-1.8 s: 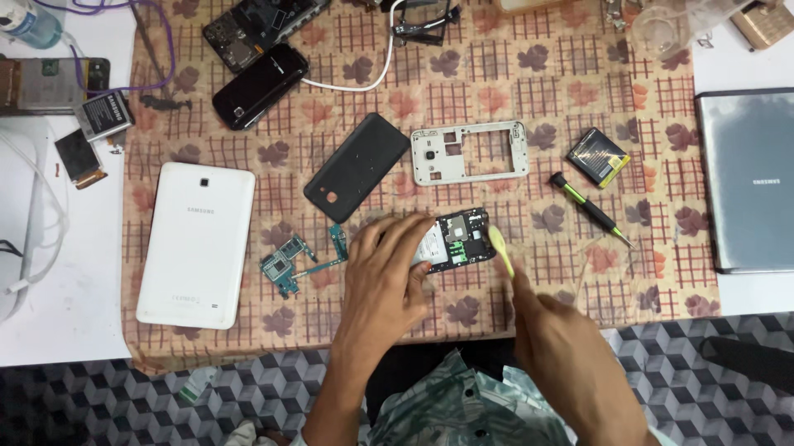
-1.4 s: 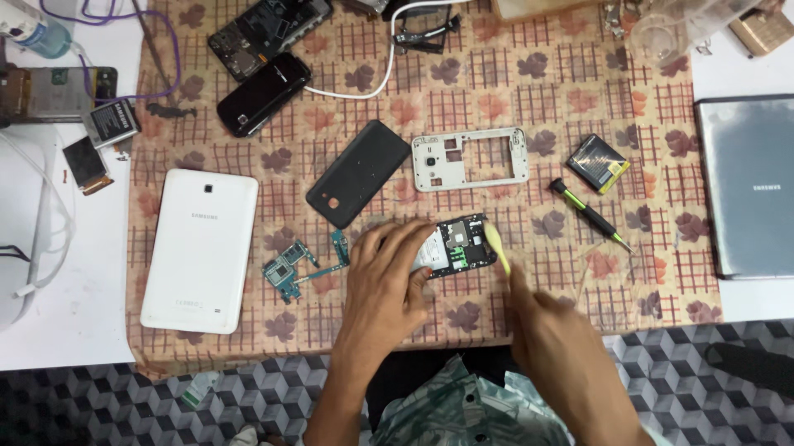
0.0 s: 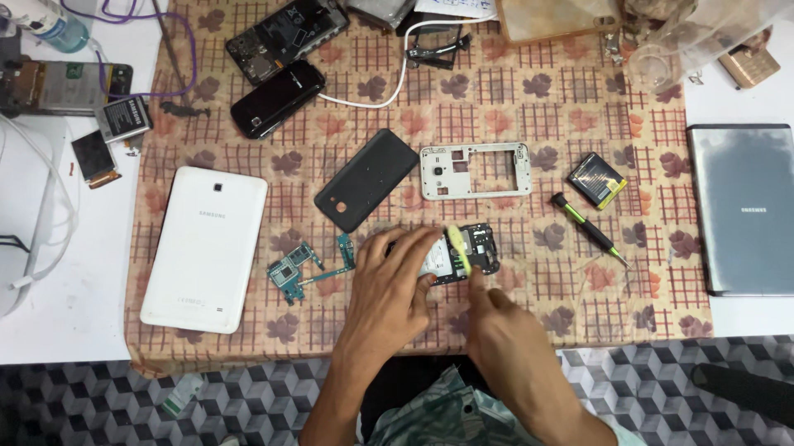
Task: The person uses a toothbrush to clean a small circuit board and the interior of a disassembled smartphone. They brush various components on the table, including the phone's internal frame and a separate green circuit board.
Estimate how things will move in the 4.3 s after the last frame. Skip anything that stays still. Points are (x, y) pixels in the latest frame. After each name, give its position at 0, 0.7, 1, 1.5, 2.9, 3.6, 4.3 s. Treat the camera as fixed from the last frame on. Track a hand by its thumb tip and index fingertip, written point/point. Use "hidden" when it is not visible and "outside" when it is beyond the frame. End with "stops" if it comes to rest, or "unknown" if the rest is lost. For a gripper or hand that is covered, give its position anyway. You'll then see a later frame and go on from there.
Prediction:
yellow-green toothbrush with orange handle: (468, 266) (478, 264) (475, 286) (458, 263) (477, 248) (455, 259) (454, 262)
right hand: (493, 315)/(488, 261) (484, 308)/(475, 267) (487, 342)/(483, 281) (479, 328)/(477, 273) (496, 317)/(489, 255) (474, 316)/(474, 255) (478, 325)/(470, 250)

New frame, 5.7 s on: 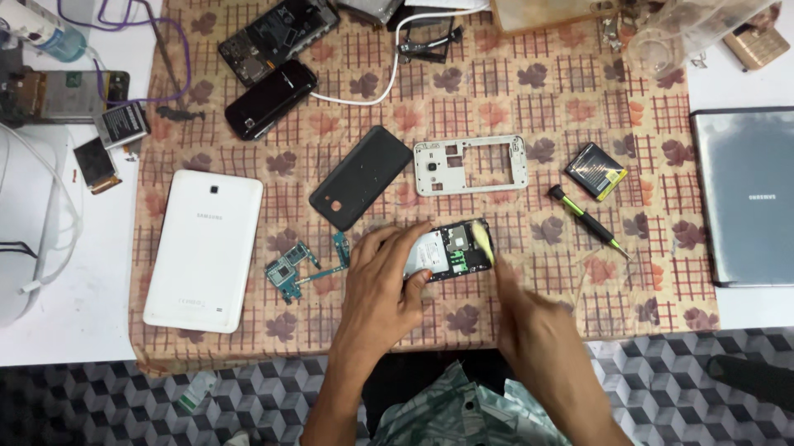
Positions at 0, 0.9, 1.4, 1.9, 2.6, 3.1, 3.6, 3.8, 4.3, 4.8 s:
yellow-green toothbrush with orange handle: (493, 259) (487, 273) (478, 256) (464, 290) (459, 260) (463, 279) (481, 276) (468, 293) (461, 270) (478, 270)
right hand: (510, 323)/(500, 262) (503, 327)/(493, 261) (500, 326)/(493, 271) (492, 339)/(476, 275) (486, 330)/(479, 274) (488, 334)/(476, 270) (498, 344)/(482, 285) (498, 349)/(481, 290) (485, 332)/(474, 270) (503, 334)/(488, 283)

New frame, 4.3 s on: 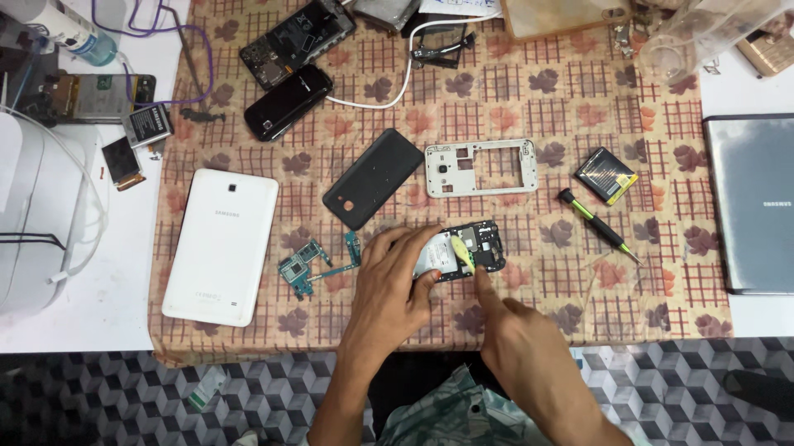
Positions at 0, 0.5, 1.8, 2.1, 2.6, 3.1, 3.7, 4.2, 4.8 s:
yellow-green toothbrush with orange handle: (473, 269) (490, 269) (470, 267) (541, 235) (527, 237) (526, 244) (532, 242) (534, 245) (533, 248)
opened black smartphone with exposed circuit board: (455, 251) (454, 248) (451, 254) (452, 258) (455, 266) (460, 269) stops
left hand: (435, 273)/(436, 225) (434, 272)/(435, 223) (450, 287)/(432, 228) (454, 294)/(438, 232) (462, 300)/(448, 240) (475, 275)/(457, 243) (468, 292)/(458, 237) (463, 293)/(461, 239) (466, 289)/(460, 245)
right hand: (496, 331)/(486, 269) (513, 334)/(500, 282) (496, 330)/(489, 272) (542, 262)/(539, 238) (512, 263)/(523, 243) (514, 269)/(522, 247) (517, 270)/(529, 245) stops

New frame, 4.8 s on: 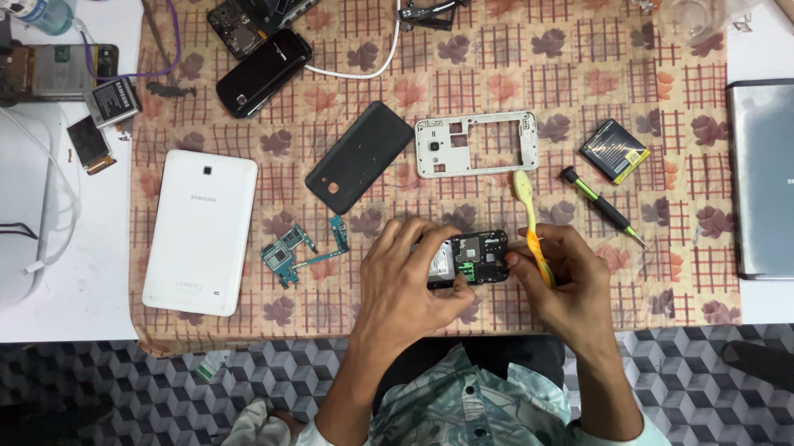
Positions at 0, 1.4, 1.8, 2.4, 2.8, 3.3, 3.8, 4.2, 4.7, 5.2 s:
yellow-green toothbrush with orange handle: (532, 232) (542, 239) (554, 231) (597, 241) (598, 234) (503, 294) (487, 295) (494, 294) (511, 302) (514, 297)
opened black smartphone with exposed circuit board: (455, 260) (458, 267) (467, 262) (456, 253) (439, 257) (448, 255) (447, 256) (453, 247) stops
left hand: (459, 278)/(452, 232) (456, 288)/(447, 239) (467, 299)/(458, 232) (434, 272)/(438, 262) (420, 264)/(416, 231) (432, 261)/(435, 227) (432, 260)/(433, 225) (441, 285)/(439, 225) stops
right hand: (514, 261)/(526, 234) (520, 265)/(536, 241) (530, 256)/(546, 230) (573, 258)/(581, 240) (582, 257)/(573, 239) (520, 329)/(508, 299) (506, 334)/(485, 293) (514, 337)/(504, 303) (534, 341)/(520, 302) (558, 328)/(538, 296)

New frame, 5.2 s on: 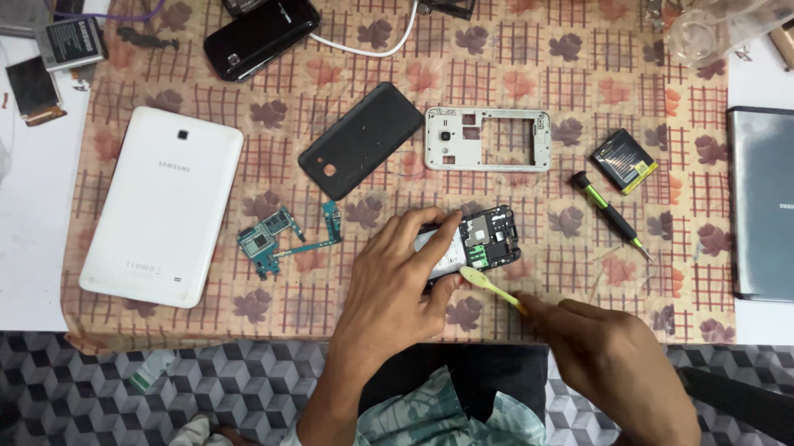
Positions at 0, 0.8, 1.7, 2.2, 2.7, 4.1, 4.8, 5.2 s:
yellow-green toothbrush with orange handle: (514, 301) (560, 274) (541, 278) (558, 271) (515, 319) (491, 277) (503, 266) (502, 281)
right hand: (561, 336)/(540, 301) (588, 282)/(599, 274) (580, 287)/(582, 272) (580, 278)/(581, 272) (526, 342)/(526, 317) (511, 349)/(499, 279) (524, 339)/(511, 278) (525, 352)/(505, 280)

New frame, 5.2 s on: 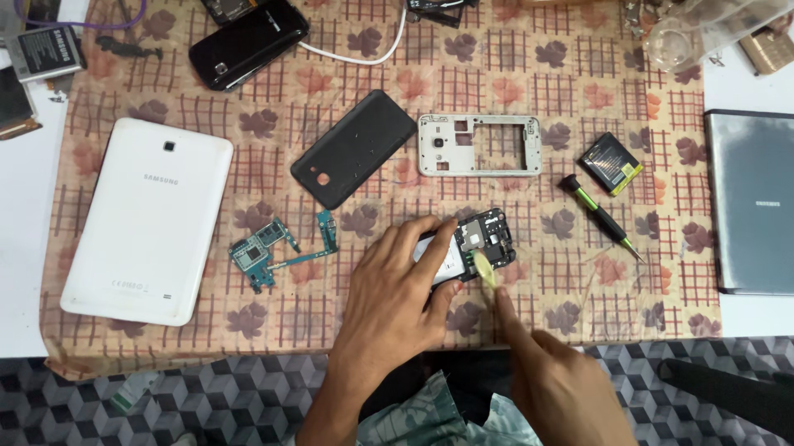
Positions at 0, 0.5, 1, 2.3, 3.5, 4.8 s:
yellow-green toothbrush with orange handle: (494, 286) (490, 274) (477, 285) (508, 295) (502, 303) (484, 257)
left hand: (449, 288)/(447, 223) (452, 288)/(446, 225) (450, 290)/(446, 224) (453, 289)/(446, 224) (449, 290)/(448, 224) (460, 289)/(435, 204)
right hand: (520, 356)/(498, 285) (512, 348)/(498, 282) (509, 347)/(486, 285) (531, 353)/(516, 308) (535, 347)/(517, 295) (496, 319)/(495, 257)

